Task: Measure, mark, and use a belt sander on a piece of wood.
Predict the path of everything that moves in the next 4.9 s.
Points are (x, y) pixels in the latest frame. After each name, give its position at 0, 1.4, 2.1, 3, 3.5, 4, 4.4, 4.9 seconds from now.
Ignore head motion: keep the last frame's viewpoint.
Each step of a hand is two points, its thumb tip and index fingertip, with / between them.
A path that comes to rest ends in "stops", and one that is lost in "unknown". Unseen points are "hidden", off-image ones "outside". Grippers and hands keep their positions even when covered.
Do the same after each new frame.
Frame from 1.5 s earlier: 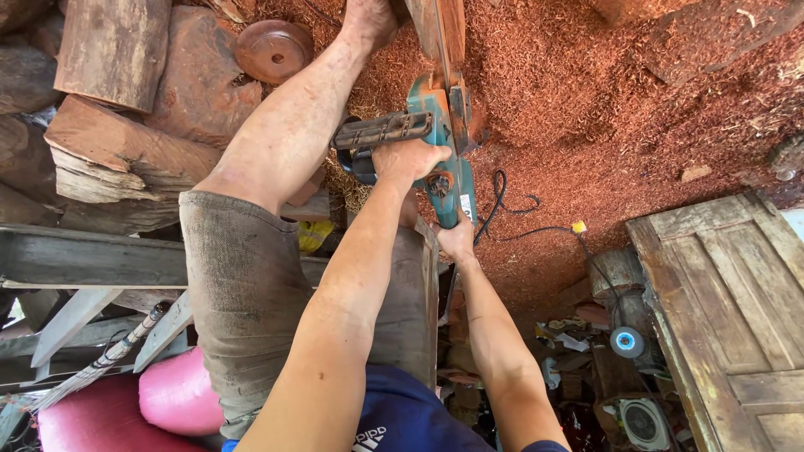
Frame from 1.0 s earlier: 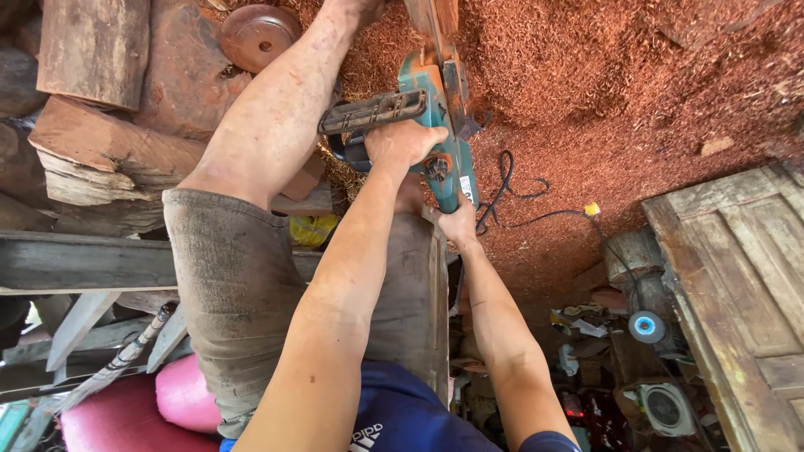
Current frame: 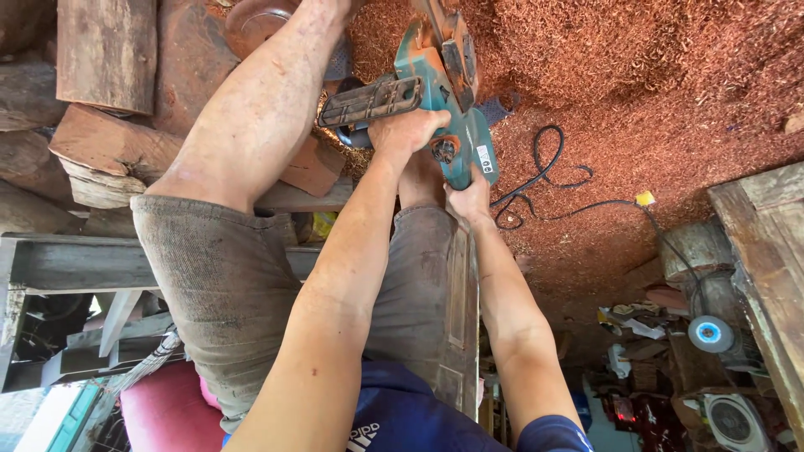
teal electric chainsaw: (440, 107) (442, 96) (441, 93) (443, 84) (444, 92) (442, 80) stops
left hand: (445, 120)/(422, 116) (448, 113)/(422, 106) (448, 112)/(420, 105) (453, 107)/(417, 85) (450, 115)/(414, 91) (448, 101)/(405, 86) (444, 97)/(402, 78) (440, 100)/(401, 89)
right hand: (446, 182)/(460, 162) (449, 189)/(463, 168) (449, 190)/(463, 171) (446, 179)/(468, 159) (446, 187)/(476, 165) (450, 186)/(475, 167) (447, 185)/(468, 169) (441, 188)/(464, 171)

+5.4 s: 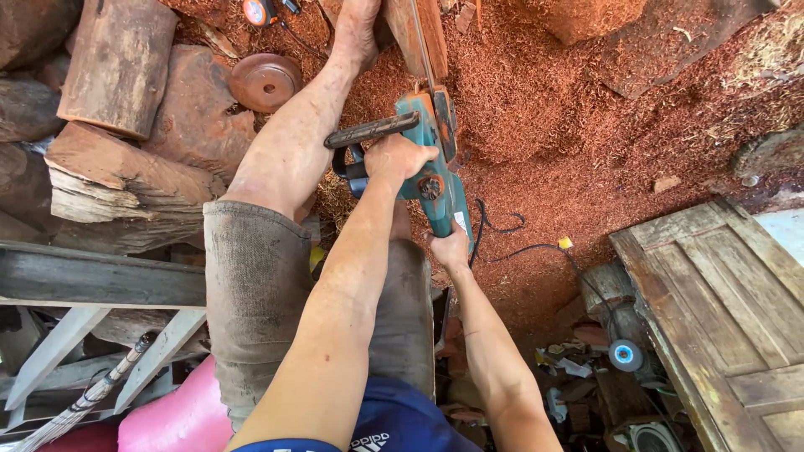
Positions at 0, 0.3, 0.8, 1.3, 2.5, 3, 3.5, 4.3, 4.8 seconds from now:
left hand: (434, 158)/(400, 147) (433, 159)/(399, 145) (431, 157)/(395, 143) (430, 158)/(397, 147) (431, 158)/(397, 144) (431, 156)/(398, 145) (432, 156)/(400, 147) (434, 145)/(402, 143) (439, 140)/(409, 135)
right hand: (426, 233)/(440, 224) (424, 235)/(441, 223) (423, 237)/(440, 225) (422, 239)/(438, 227) (422, 243)/(437, 232) (424, 244)/(438, 235) (424, 244)/(440, 234) (433, 229)/(442, 218) (434, 216)/(442, 199)

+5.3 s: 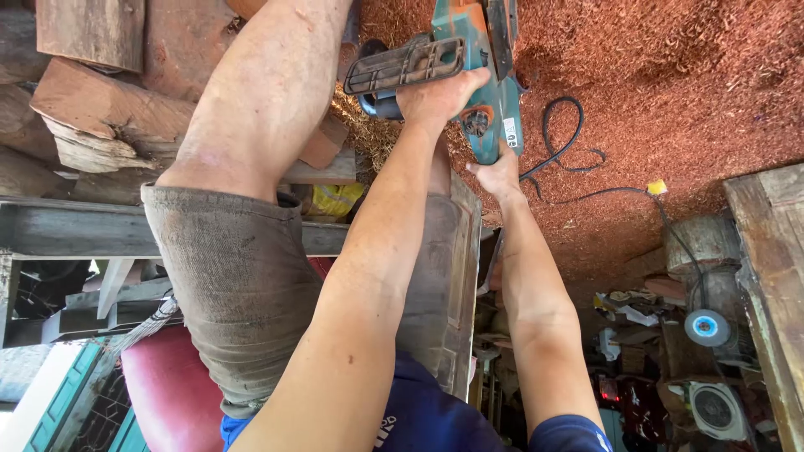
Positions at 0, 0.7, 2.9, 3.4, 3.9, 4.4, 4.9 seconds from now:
teal electric chainsaw: (470, 73) (469, 69) (472, 74) (481, 59) stops
left hand: (486, 79)/(463, 65) (482, 73)/(454, 67) (468, 51)/(430, 51) (504, 54)/(465, 41) (506, 52)/(470, 49) (502, 50)/(466, 45) (496, 38)/(458, 28)
right hand: (467, 165)/(481, 140) (463, 175)/(479, 149) (474, 137)/(482, 105) (484, 154)/(493, 131) (479, 157)/(489, 132) (480, 158)/(485, 137) (489, 141)/(497, 104)

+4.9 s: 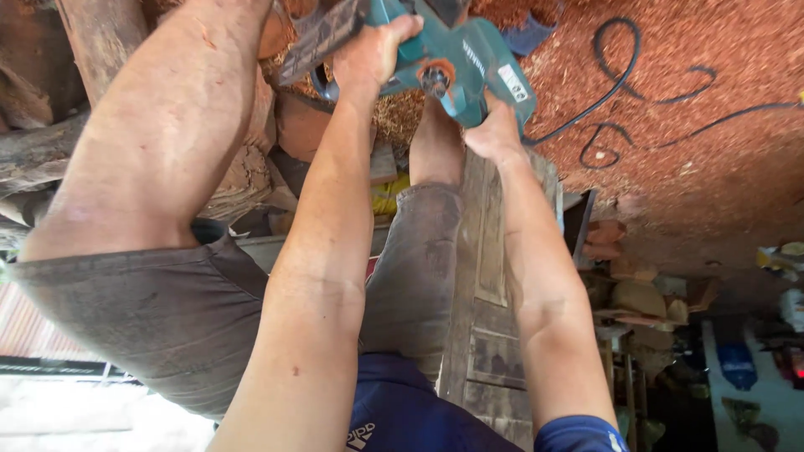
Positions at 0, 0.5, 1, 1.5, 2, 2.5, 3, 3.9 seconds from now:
teal electric chainsaw: (427, 44) (432, 52) (438, 48) (431, 54) (424, 47) (399, 70) stops
left hand: (418, 24)/(394, 26) (412, 30)/(381, 25) (385, 74)/(359, 64) (394, 33)/(366, 29) (418, 35)/(395, 29) (397, 63)/(374, 69) (397, 66)/(377, 80) (396, 70)/(372, 78)
right hand: (470, 130)/(473, 87) (478, 122)/(473, 83) (484, 123)/(479, 79) (478, 123)/(474, 83) (472, 119)/(479, 79) (442, 169)/(472, 137) (450, 180)/(456, 162) (448, 184)/(451, 172)

